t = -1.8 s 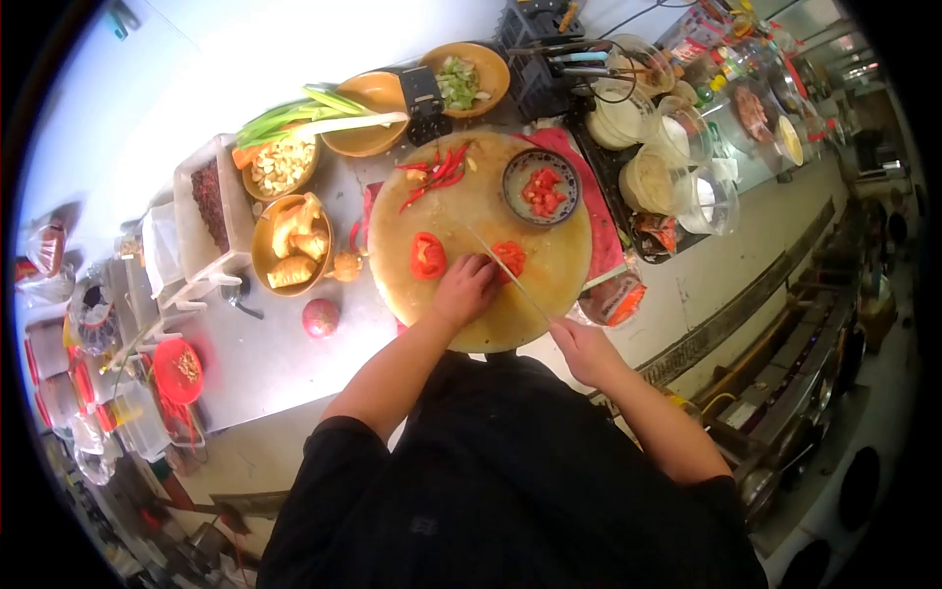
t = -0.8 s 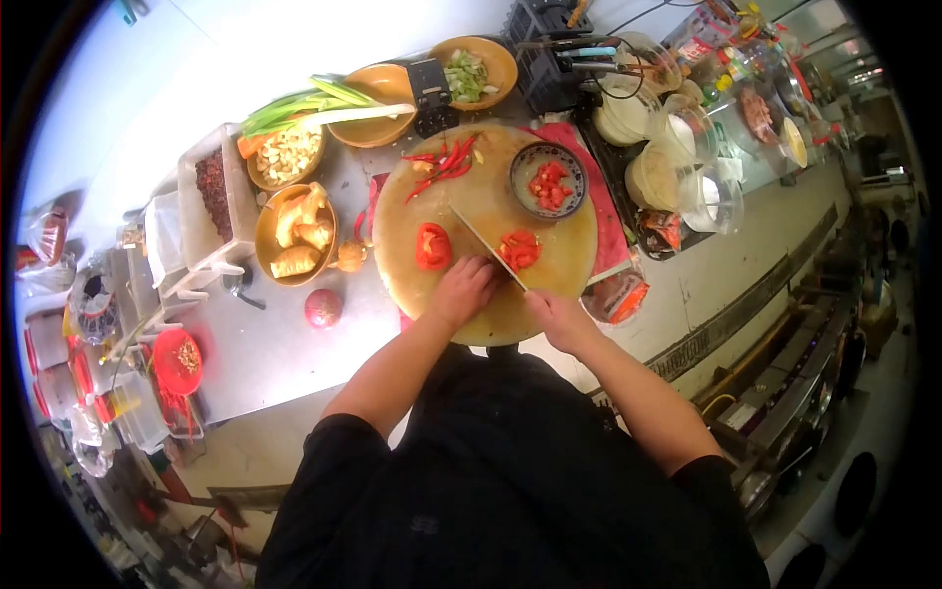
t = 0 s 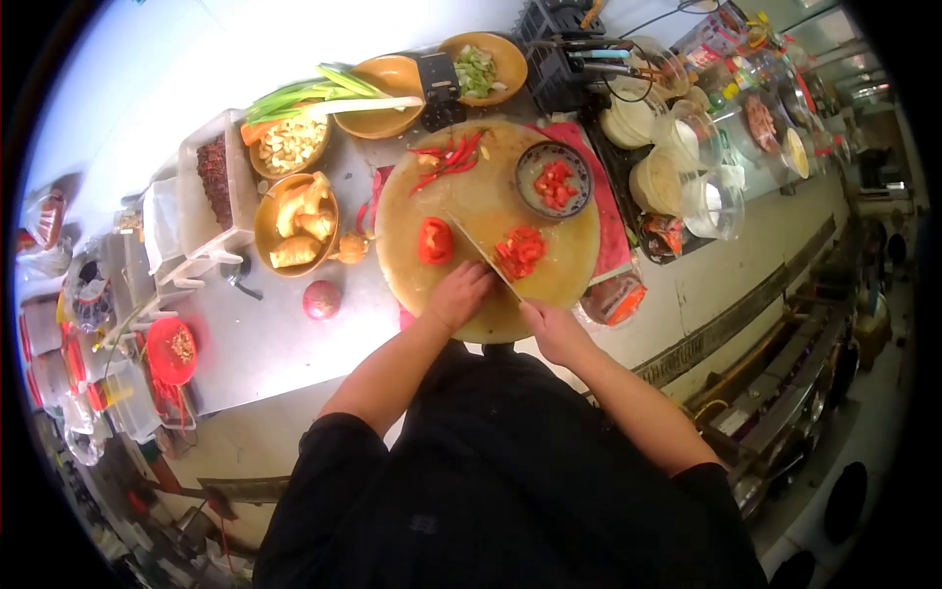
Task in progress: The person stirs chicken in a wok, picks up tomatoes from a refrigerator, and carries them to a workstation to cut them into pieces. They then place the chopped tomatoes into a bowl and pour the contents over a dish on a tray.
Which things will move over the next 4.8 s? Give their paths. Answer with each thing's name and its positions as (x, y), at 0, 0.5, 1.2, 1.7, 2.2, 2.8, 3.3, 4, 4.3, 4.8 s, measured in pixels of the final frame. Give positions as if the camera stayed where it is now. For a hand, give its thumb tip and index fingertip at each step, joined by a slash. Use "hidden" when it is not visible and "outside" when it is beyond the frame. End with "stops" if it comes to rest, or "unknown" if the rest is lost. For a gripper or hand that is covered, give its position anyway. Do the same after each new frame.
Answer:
steel cleaver: (490, 262) (515, 294) (479, 265) (530, 291) (518, 286) (506, 273) (505, 281) (496, 282) (487, 275) (554, 274)
tomato half: (434, 240) (437, 241) (465, 271) (418, 238) stops
left hand: (481, 293)/(493, 274) (448, 261)/(435, 237) (471, 283)/(469, 258) (463, 265)/(473, 243) (490, 277)/(487, 265) (490, 280)/(488, 267) (486, 281)/(482, 272) (482, 288)/(478, 277) (483, 286)/(480, 276) (535, 271)/(527, 226)
right hand: (527, 307)/(527, 310) (557, 340)/(554, 336) (518, 307)/(518, 306) (560, 337)/(556, 324) (558, 337)/(556, 330) (549, 323)/(546, 317) (550, 331)/(544, 328) (541, 328)/(537, 327) (532, 319)/(527, 313) (583, 332)/(585, 329)

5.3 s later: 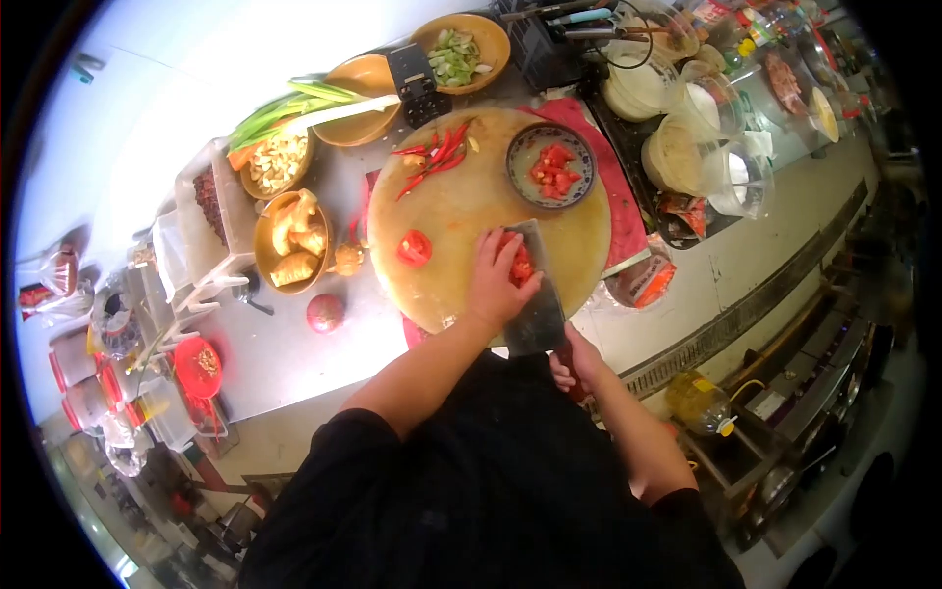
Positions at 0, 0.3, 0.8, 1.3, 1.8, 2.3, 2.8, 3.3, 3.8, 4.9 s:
steel cleaver: (533, 302) (567, 260) (628, 216) (612, 268) (616, 288) (543, 287) (538, 290) (516, 264) (509, 270) (498, 276)
tomato half: (414, 249) (414, 249) (414, 249) (414, 249) (414, 249) (463, 255) (491, 251) (494, 257) (485, 252) (481, 266)
pile of diced tomato: (518, 262) (557, 209) (549, 169) stops
left hand: (538, 275)/(518, 236) (574, 224)/(562, 185) (539, 203)/(525, 172) (524, 248)/(529, 240) (543, 213)/(551, 181) (451, 269)/(452, 252) (489, 266)/(487, 257) (495, 269)/(491, 259) (486, 272)/(485, 257) (478, 274)/(480, 260)
right hand: (568, 320)/(569, 370) (603, 287)/(597, 344) (656, 271)/(635, 312) (636, 330)/(625, 360) (641, 347)/(626, 377) (590, 345)/(582, 346) (583, 350)/(581, 338) (556, 323)/(555, 316) (552, 325)/(551, 316) (542, 323)/(542, 318)

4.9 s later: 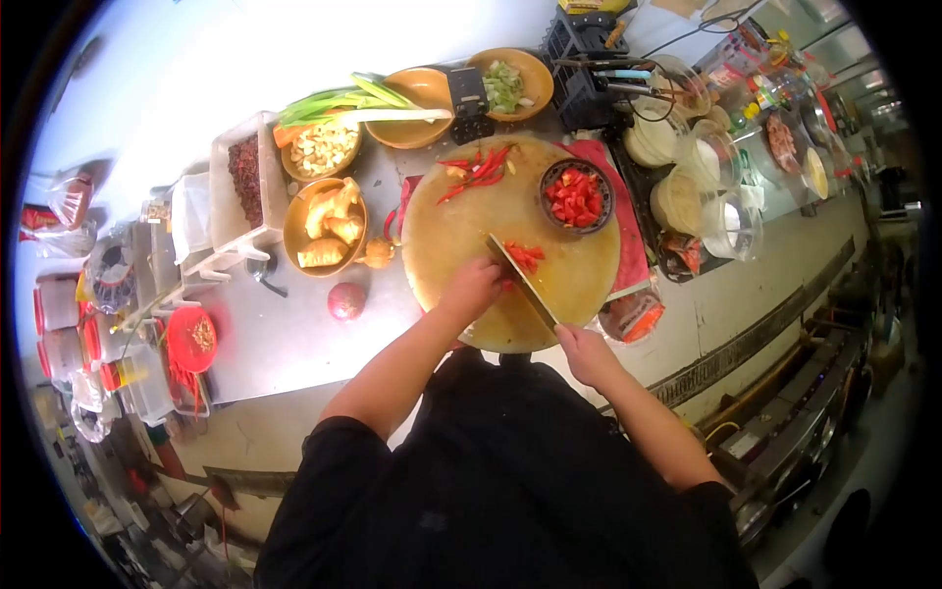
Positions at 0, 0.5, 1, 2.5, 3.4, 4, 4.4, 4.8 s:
steel cleaver: (524, 284) (515, 277) (511, 282) (643, 255) (612, 290) (613, 290) (576, 316) (545, 288)
small pile of diced tomato: (524, 256) (524, 256) (524, 256) (591, 201) hidden hidden hidden hidden
pinch of chopped scallions: hidden hidden hidden hidden hidden (597, 206) (580, 201) (573, 205)
left hand: (504, 282)/(508, 270) (500, 288)/(495, 277) (497, 291)/(494, 283) (595, 191)/(592, 177) (557, 104)/(540, 107) (594, 207)/(605, 192) (545, 212)/(539, 208) (548, 208)/(541, 208)
right hand: (561, 328)/(558, 327) (552, 329)/(550, 328) (548, 330)/(543, 326) (651, 305)/(631, 340) (625, 359)/(609, 364) (630, 356)/(614, 352) (596, 379)/(611, 355) (564, 346)/(569, 317)

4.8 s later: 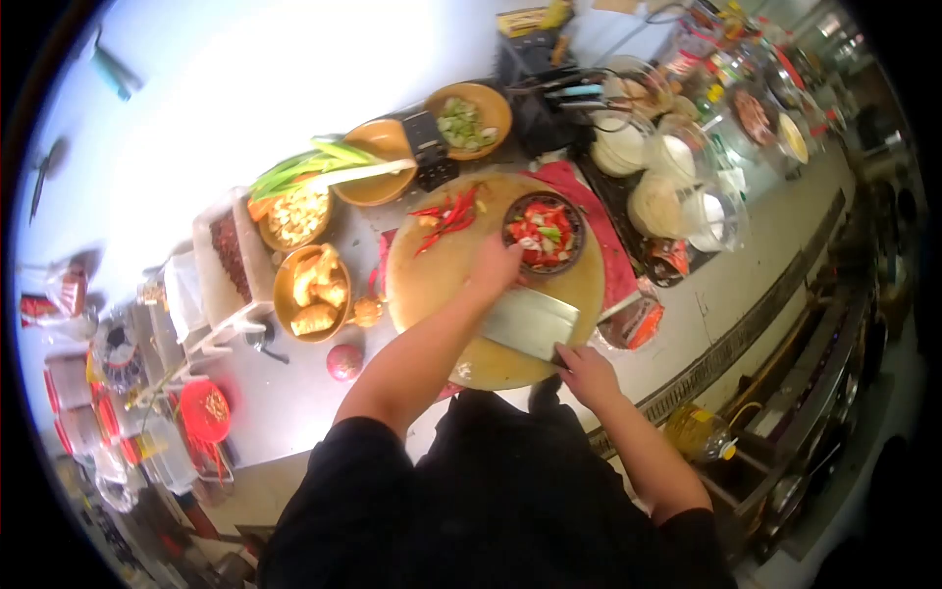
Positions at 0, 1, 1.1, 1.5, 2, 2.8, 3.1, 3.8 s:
steel cleaver: (530, 324) (660, 330) (660, 330) hidden hidden hidden hidden hidden
small patterned bowl: (543, 233) (780, 331) (800, 314) (837, 230) (821, 140) (817, 125) stops
pile of diced tomato: (542, 234) (780, 332) (800, 315) (837, 230) (819, 139) (814, 126) (817, 120) hidden
pinch of chopped scallions: (546, 236) (776, 332) (797, 316) (836, 230) (818, 139) (813, 125) (818, 121) hidden
left hand: (521, 244)/(515, 243) (773, 322)/(766, 323) (795, 307)/(788, 311) (833, 226)/(830, 228) (820, 145)/(817, 143) (818, 131)/(817, 132) (812, 107)/(806, 105) (804, 89)/(797, 94)
right hand: (560, 374)/(561, 345) (772, 392)/(766, 388) (771, 389)/(765, 388) (784, 401)/(782, 400) (834, 308)/(832, 310) (836, 214)/(835, 216) (829, 137)/(823, 134) (826, 117)/(817, 112)

